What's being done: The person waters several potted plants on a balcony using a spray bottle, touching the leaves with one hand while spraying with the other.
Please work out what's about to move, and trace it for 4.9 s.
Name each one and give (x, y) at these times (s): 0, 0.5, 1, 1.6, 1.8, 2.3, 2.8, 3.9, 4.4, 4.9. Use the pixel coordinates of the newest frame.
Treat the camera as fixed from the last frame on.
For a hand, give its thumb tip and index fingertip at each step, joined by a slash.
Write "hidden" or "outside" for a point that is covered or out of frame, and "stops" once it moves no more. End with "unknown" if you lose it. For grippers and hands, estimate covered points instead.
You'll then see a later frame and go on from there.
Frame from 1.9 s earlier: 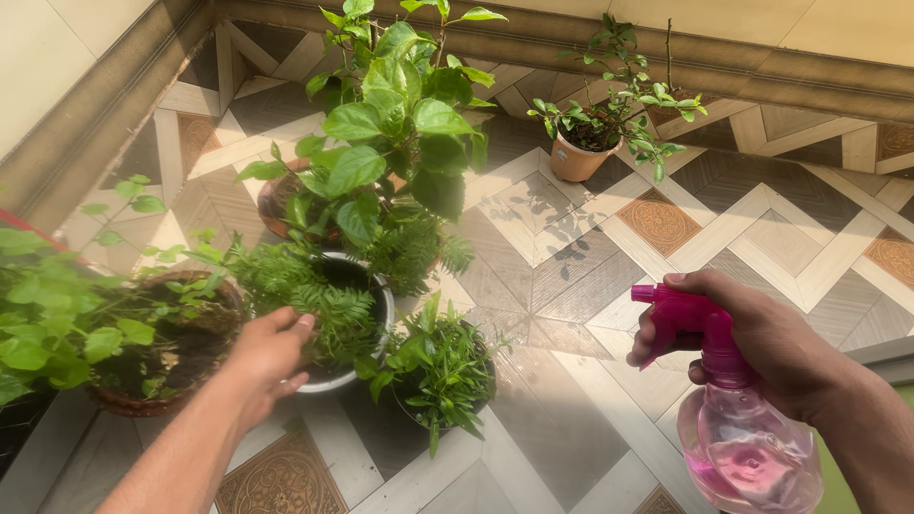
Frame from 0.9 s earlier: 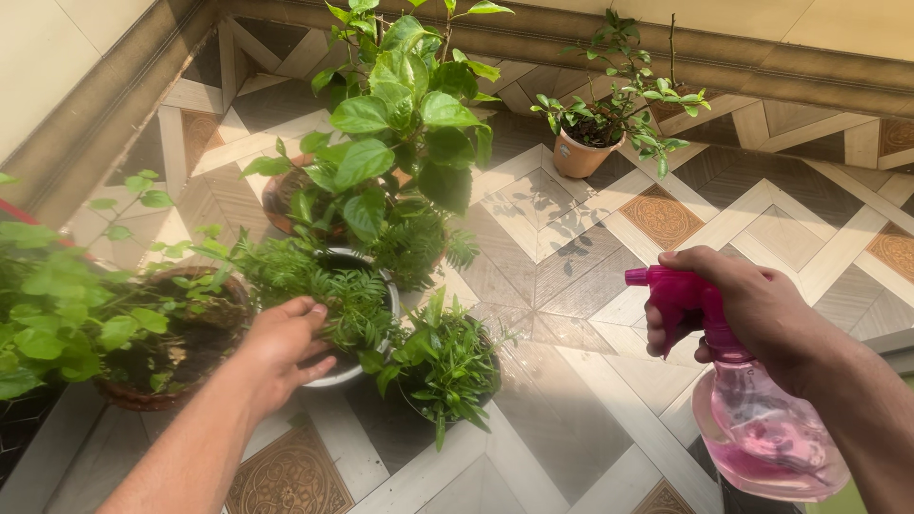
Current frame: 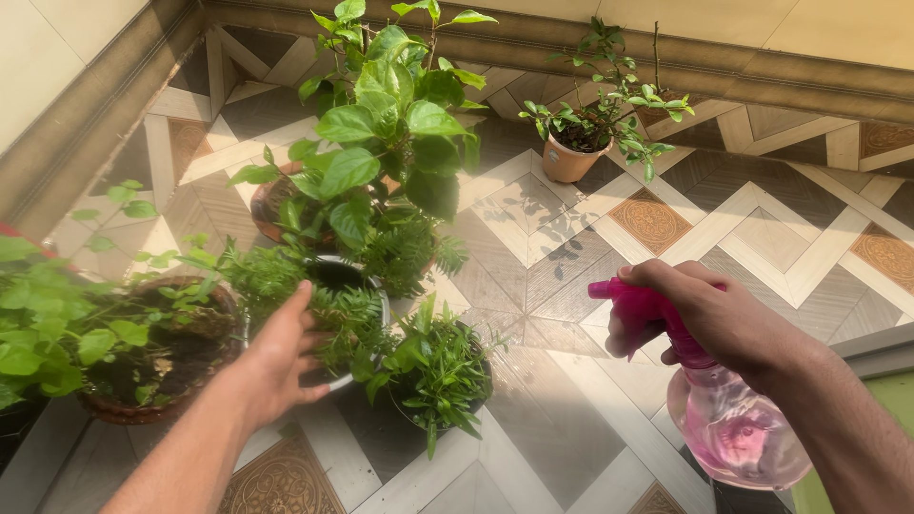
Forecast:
pink spray bottle: (718, 390) (726, 389) (734, 398) (726, 397) (715, 393) (713, 373) (694, 381) (670, 375) (689, 374) (683, 364)
left hand: (307, 285)/(319, 319) (326, 297)/(345, 344) (347, 310)/(342, 360) (308, 281)/(316, 304) (276, 282)/(323, 319) (236, 295)/(306, 314) (250, 283)/(324, 290) (297, 353)/(300, 357) (302, 356)/(295, 349) (304, 353)/(296, 348)
right hand: (632, 266)/(608, 301) (638, 261)/(613, 303) (633, 270)/(630, 326) (626, 273)/(618, 315) (620, 274)/(617, 318) (639, 242)/(627, 295) (622, 250)/(609, 298) (569, 271)/(576, 312) (600, 248)/(607, 300) (600, 246)/(606, 297)

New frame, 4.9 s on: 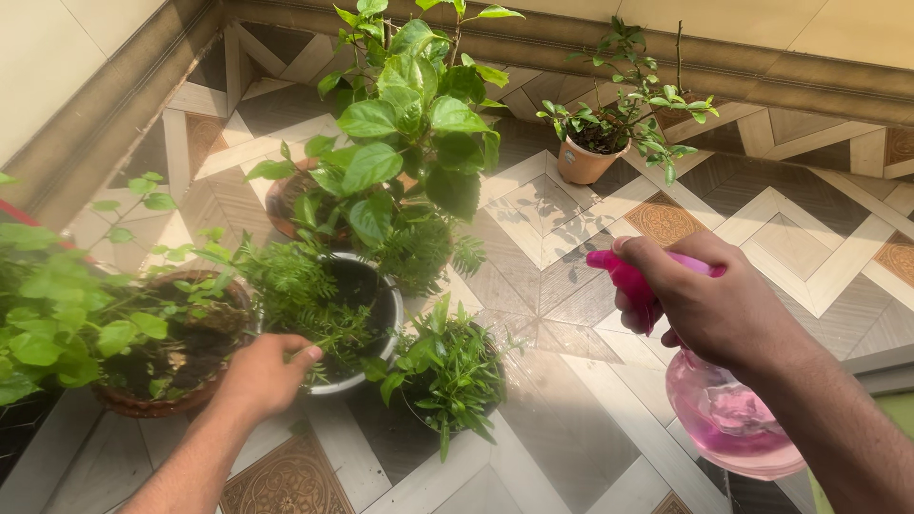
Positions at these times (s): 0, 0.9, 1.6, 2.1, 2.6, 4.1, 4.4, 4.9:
pink spray bottle: (713, 374) (683, 362) (665, 372) (685, 364) (644, 360) (699, 396) (710, 394) (692, 412)
left hand: (317, 352)/(309, 347) (312, 260)/(381, 298) (328, 266)/(408, 328) (341, 294)/(377, 327) (320, 335)/(320, 317) (324, 336)/(312, 312) (323, 332)/(297, 269) (317, 329)/(309, 309)
right hand: (625, 249)/(630, 301) (599, 244)/(602, 302) (570, 284)/(573, 312) (593, 238)/(598, 291) (557, 240)/(556, 295) (677, 264)/(646, 294) (652, 268)/(645, 316) (624, 299)/(612, 326)

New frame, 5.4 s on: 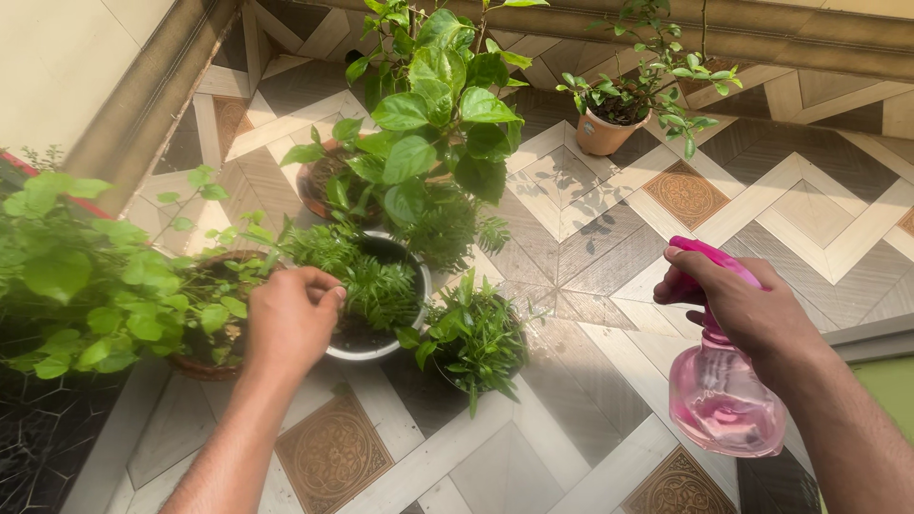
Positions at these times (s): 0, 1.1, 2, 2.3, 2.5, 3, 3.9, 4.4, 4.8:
pink spray bottle: (721, 358) (719, 354) (711, 357) (709, 359) (708, 358) (713, 359) (710, 360) (705, 360) (703, 363)
left hand: (337, 290)/(334, 286) (328, 299)/(326, 300) (335, 306)/(329, 308) (345, 312)/(343, 314) (359, 315)/(347, 318) (372, 316)/(363, 330) (377, 309)/(368, 319) (390, 320)/(379, 318) (412, 312)/(401, 323)
right hand: (678, 252)/(670, 287) (674, 247)/(667, 279) (667, 252)/(655, 287) (661, 250)/(655, 290) (661, 249)/(655, 290) (664, 249)/(657, 291) (659, 249)/(652, 294) (654, 246)/(647, 292) (651, 248)/(644, 296)

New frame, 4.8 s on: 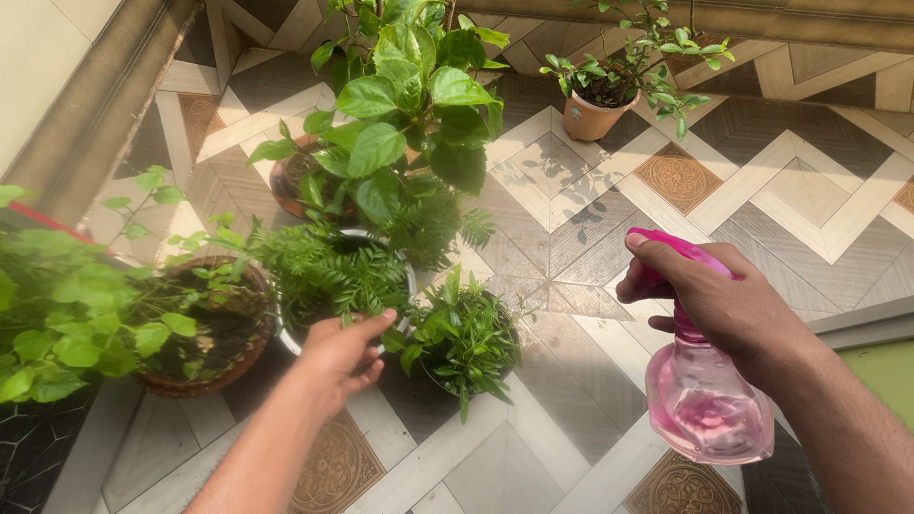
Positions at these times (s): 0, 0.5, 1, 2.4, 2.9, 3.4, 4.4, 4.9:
left hand: (391, 316)/(381, 328) (365, 317)/(359, 320) (351, 297)/(349, 308) (382, 335)/(352, 354) (374, 335)/(348, 348) (367, 336)/(341, 340) (359, 311)/(330, 324) (343, 307)/(342, 308)
right hand: (637, 235)/(633, 287) (633, 239)/(629, 287) (620, 249)/(621, 283) (600, 262)/(606, 297) (598, 264)/(606, 300) stops

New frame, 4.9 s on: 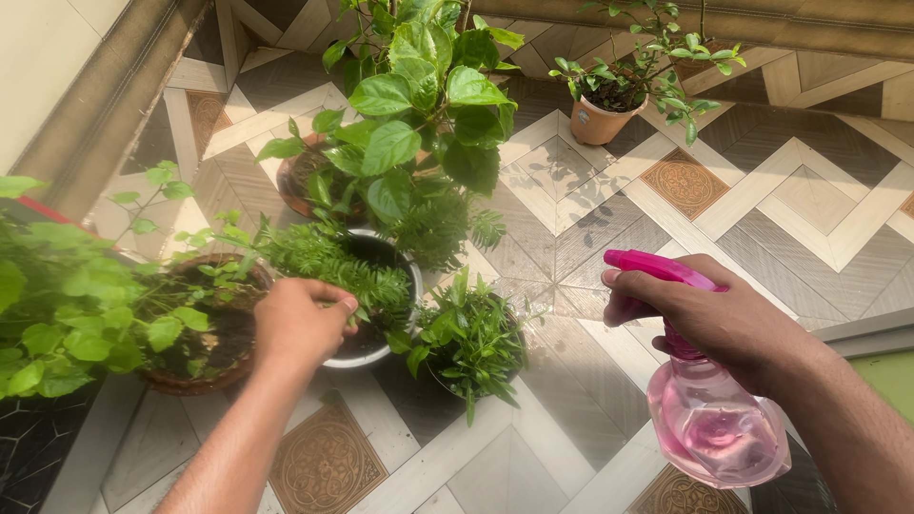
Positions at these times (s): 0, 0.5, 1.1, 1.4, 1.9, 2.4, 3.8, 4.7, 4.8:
pink spray bottle: (701, 376) (702, 375) (698, 377) (683, 373) (541, 411) (549, 358) (551, 349) (574, 344) (575, 342)
left hand: (350, 304)/(349, 305) (356, 305)/(352, 297) (356, 307)/(342, 294) (350, 275)/(326, 273) (130, 270)/(170, 280) (18, 411)/(124, 375) outside (83, 238)/(102, 239) (89, 235)/(112, 242)
right hand: (606, 273)/(617, 308) (608, 275)/(617, 309) (601, 280)/(612, 303) (581, 289)/(595, 298) (422, 344)/(459, 319) (474, 279)/(488, 301) (490, 236)/(496, 285) (497, 232)/(504, 292) (498, 230)/(508, 289)

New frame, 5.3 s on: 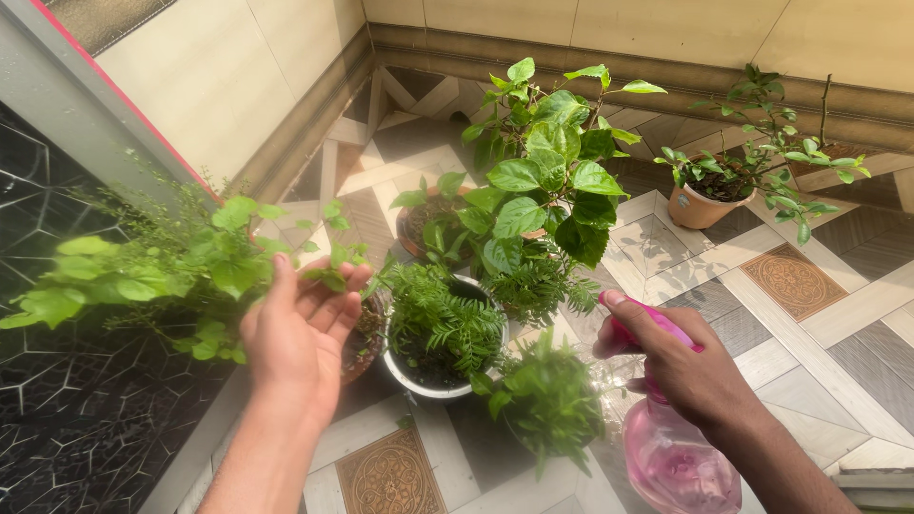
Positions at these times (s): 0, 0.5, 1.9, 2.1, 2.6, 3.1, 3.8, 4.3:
pink spray bottle: (671, 411) (673, 414) (614, 449) (616, 449) (595, 444) (579, 450) (555, 438) (565, 438)
left hand: (279, 260)/(323, 266) (325, 286)/(335, 286) (404, 351)/(412, 360) (400, 352)/(413, 358) (398, 357)/(412, 360) (397, 335)/(404, 351) (398, 336)/(409, 359) (407, 329)/(385, 367)
right hand: (611, 294)/(607, 346) (609, 294)/(607, 347) (532, 350)/(522, 403) (532, 351)/(532, 405) (518, 351)/(531, 400) (497, 364)/(513, 412) (478, 385)/(494, 382) (473, 381)/(490, 376)

